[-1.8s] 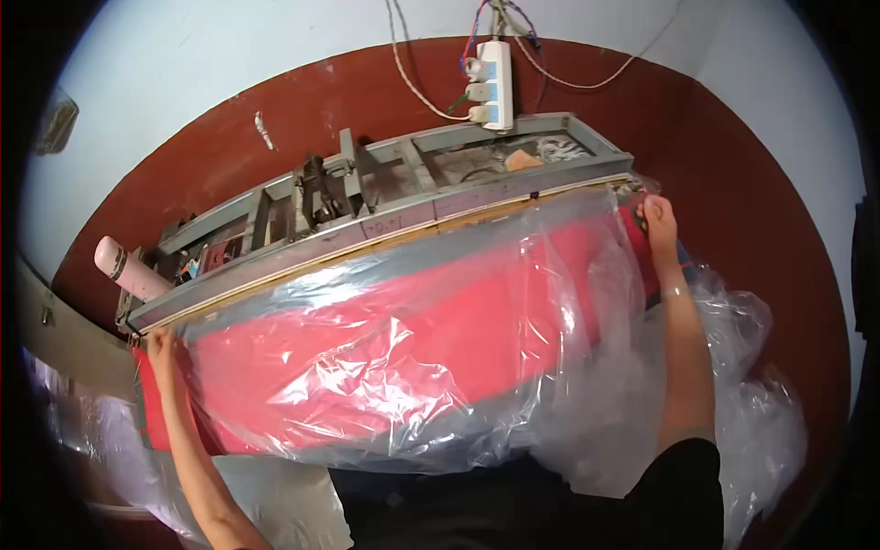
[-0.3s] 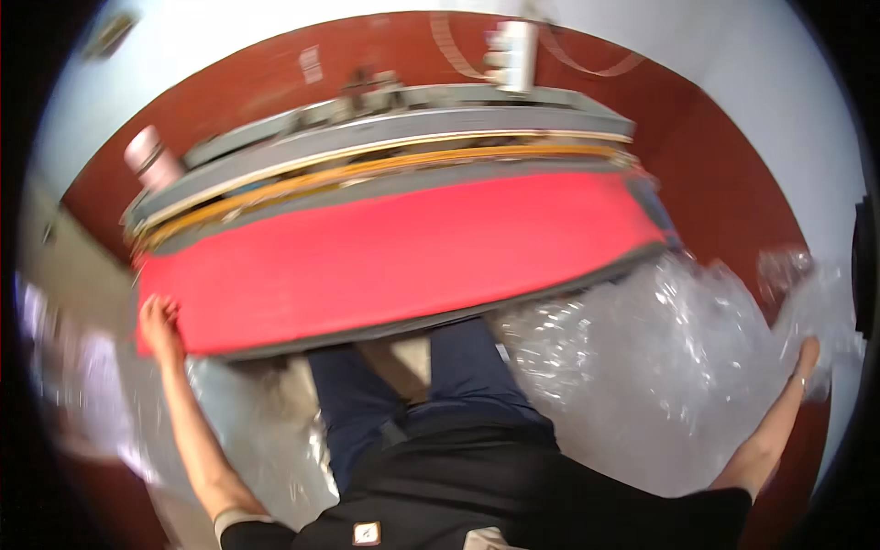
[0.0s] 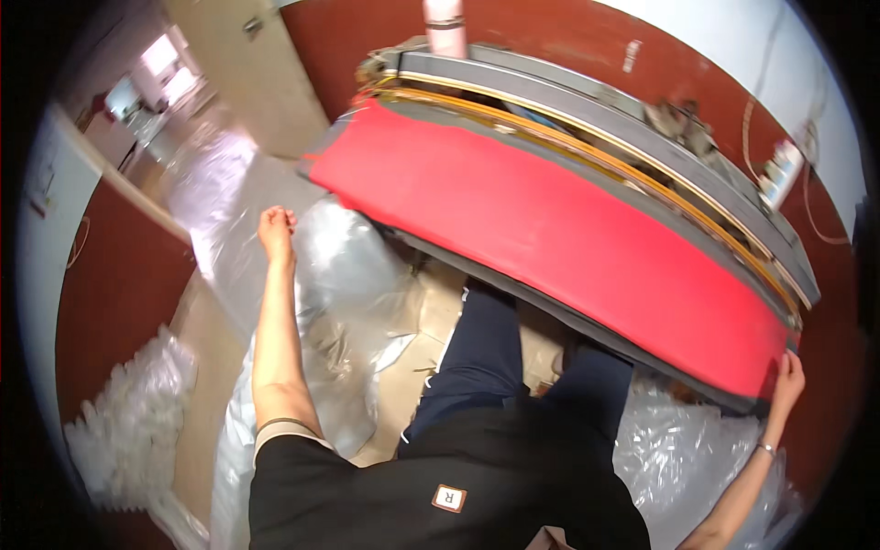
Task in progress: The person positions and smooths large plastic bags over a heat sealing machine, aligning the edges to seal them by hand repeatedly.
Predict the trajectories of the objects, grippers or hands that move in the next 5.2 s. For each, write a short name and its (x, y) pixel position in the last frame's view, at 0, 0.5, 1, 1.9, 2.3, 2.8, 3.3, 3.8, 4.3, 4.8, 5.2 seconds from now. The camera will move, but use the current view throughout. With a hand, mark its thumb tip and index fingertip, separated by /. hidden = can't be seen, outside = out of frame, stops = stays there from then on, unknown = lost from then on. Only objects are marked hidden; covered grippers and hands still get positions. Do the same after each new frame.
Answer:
large clear plastic bag: (241, 227) (241, 227) (250, 242) (237, 261) (244, 225) (313, 264) (514, 286) (547, 297) (665, 319) (612, 321) (604, 318)
left hand: (280, 210)/(283, 209) (312, 267)/(290, 262) (252, 322)/(253, 322) (316, 224)/(317, 228) (448, 221)/(433, 225) (418, 71)/(429, 84) (580, 147)/(580, 102) (447, 160)/(419, 135) (433, 146)/(417, 117) (363, 137)/(346, 124) (376, 154)/(369, 135)
right hand: (788, 358)/(789, 352) (663, 255)/(663, 248) (663, 255)/(664, 248) (663, 257)/(665, 250) (488, 310)/(495, 235) (511, 374)/(515, 362) (783, 357)/(785, 338) (751, 387)/(752, 376) unknown

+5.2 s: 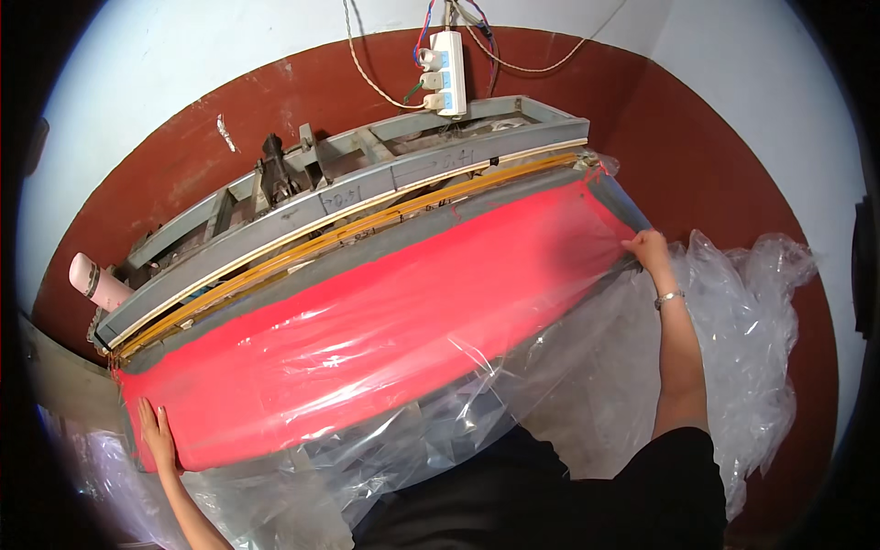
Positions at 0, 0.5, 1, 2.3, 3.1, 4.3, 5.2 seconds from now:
large clear plastic bag: (392, 378) (378, 377) (344, 383) (387, 301) stops
large clear plastic bag: hidden hidden outside outside (180, 519) (397, 375) (402, 374)
left hand: (158, 410)/(142, 398) (140, 421)/(121, 408) outside (149, 549)/(157, 542) unknown
right hand: (625, 245)/(633, 248) (554, 214)/(565, 196) (406, 321)/(382, 295) outside/(218, 528) (351, 531)/(343, 523) (573, 249)/(586, 251) (571, 236)/(580, 239)

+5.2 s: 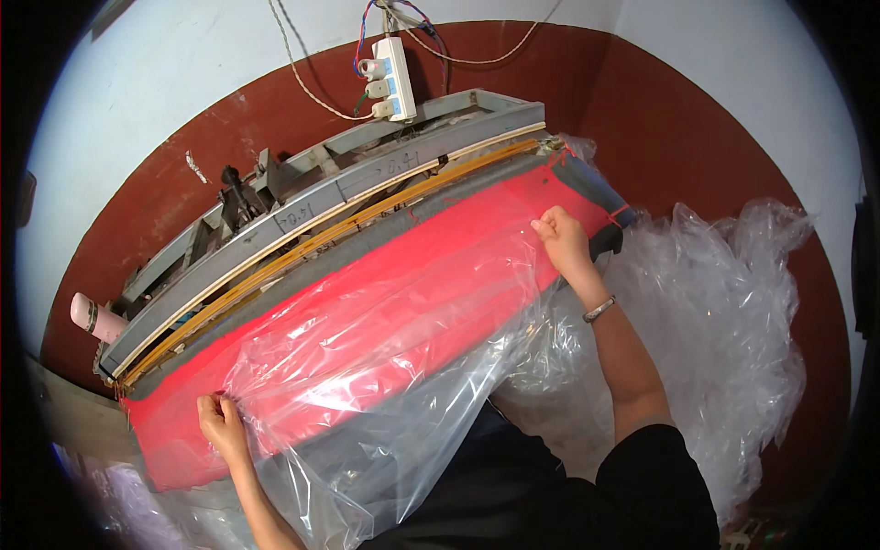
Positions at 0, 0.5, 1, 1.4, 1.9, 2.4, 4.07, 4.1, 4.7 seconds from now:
large clear plastic bag: (399, 296) (382, 319) (372, 331) (308, 365) (316, 393) (370, 409) (351, 355) (355, 357) (365, 368)
large clear plastic bag: (385, 378) (374, 370) (363, 389) (347, 453) (303, 438) (337, 433) (315, 362) (322, 361) (342, 346)
left hand: (221, 401)/(222, 406) (222, 401)/(224, 405) (217, 397)/(200, 383) (247, 530)/(246, 517) (174, 473)/(136, 463) (224, 449)/(202, 427) (74, 355)/(83, 362) (95, 357)/(104, 365) (145, 365)/(149, 370)
right hand: (535, 224)/(545, 226) (501, 190)/(512, 180) (497, 187)/(507, 188) (501, 176)/(508, 174) (535, 171)/(540, 169) (599, 175)/(603, 177) (621, 118)/(622, 122) (609, 124)/(611, 127) (533, 143)/(538, 147)

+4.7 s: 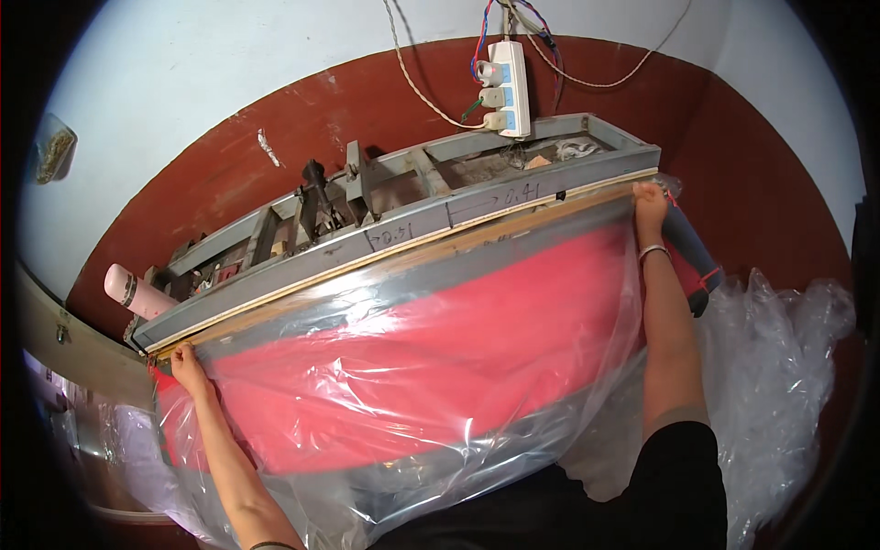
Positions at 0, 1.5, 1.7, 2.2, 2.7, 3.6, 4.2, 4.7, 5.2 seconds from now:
large clear plastic bag: (413, 371) (386, 459) (402, 456) (403, 457) (377, 425) (417, 398) (424, 412) (399, 494) (365, 495)
large clear plastic bag: (413, 371) (386, 459) (402, 456) (403, 457) (377, 425) (417, 398) (424, 412) (399, 494) (365, 495)
left hand: (184, 341)/(186, 347) (290, 460)/(257, 431) (318, 471)/(278, 438) (269, 429)/(252, 416) (152, 374)/(162, 377) (218, 332)/(220, 334) (266, 359)/(269, 365) (312, 404)/(305, 409) (296, 405)/(279, 412)
right hand: (636, 182)/(641, 188) (620, 273)/(630, 277) (643, 261)/(653, 266) (658, 252)/(663, 258) (661, 207)/(654, 208) (608, 194)/(612, 199) (697, 238)/(700, 241) (384, 397)/(369, 370) (310, 400)/(303, 401)

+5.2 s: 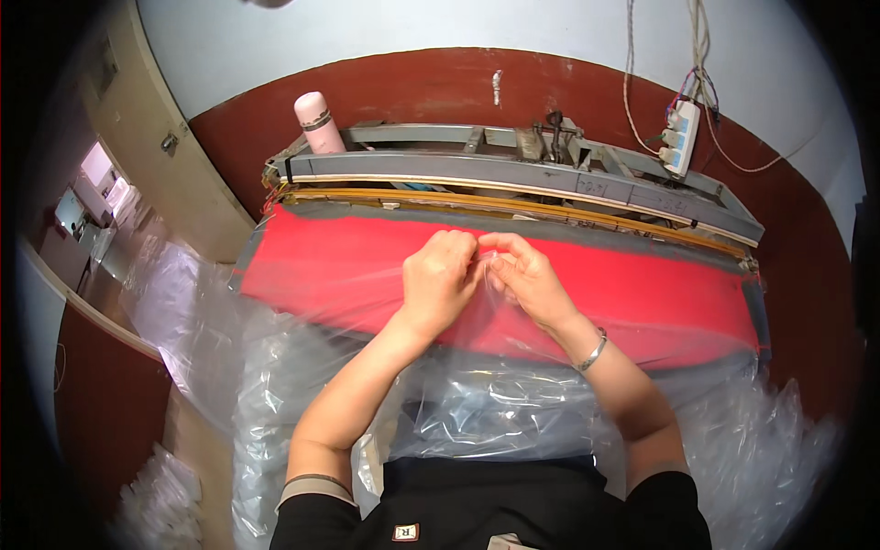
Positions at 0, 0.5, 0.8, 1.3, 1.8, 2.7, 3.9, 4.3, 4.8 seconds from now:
large clear plastic bag: (488, 364) (449, 342) (469, 359) (570, 378) (560, 349) (468, 331) (485, 360) (492, 352) (523, 344)
large clear plastic bag: (488, 364) (449, 342) (472, 371) (572, 395) (604, 379) (501, 403) (494, 371) (493, 358) (523, 344)
left hand: (481, 259)/(471, 254) (293, 263)/(261, 246) (321, 251)/(302, 235) (590, 252)/(592, 257) (712, 365)/(713, 352) (255, 425)/(247, 412) (375, 274)/(369, 272) (382, 252)/(379, 246) (359, 227)/(357, 226)
right hand: (497, 260)/(488, 259) (683, 229)/(677, 228) (772, 311)/(771, 316) (766, 304)/(762, 306) (766, 302)/(762, 304) (759, 293)/(758, 300) (765, 300)/(762, 305) (773, 306)/(769, 307) (777, 291)/(772, 293)

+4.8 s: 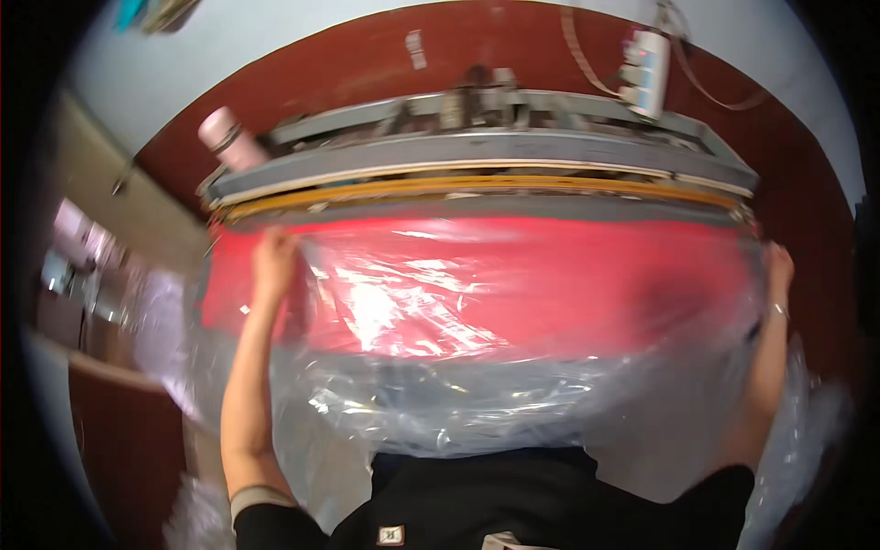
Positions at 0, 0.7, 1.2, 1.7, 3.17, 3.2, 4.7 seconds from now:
large clear plastic bag: (481, 337) (501, 291) (494, 289) (459, 315) (512, 319) (511, 319) (528, 319)
large clear plastic bag: (481, 337) (501, 291) (494, 289) (459, 315) (571, 349) (564, 348) (542, 318)
left hand: (288, 240)/(287, 238) (274, 202)/(274, 207) (263, 206)/(264, 206) (277, 235)/(275, 232) (509, 282)/(511, 298) (484, 295)/(484, 313) (242, 153)/(242, 155)
right hand: (774, 240)/(769, 242) (727, 198)/(726, 205) (733, 204)/(733, 206) (759, 226)/(763, 222) (718, 265)/(724, 272) (716, 265)/(722, 272) (727, 265)/(729, 266)

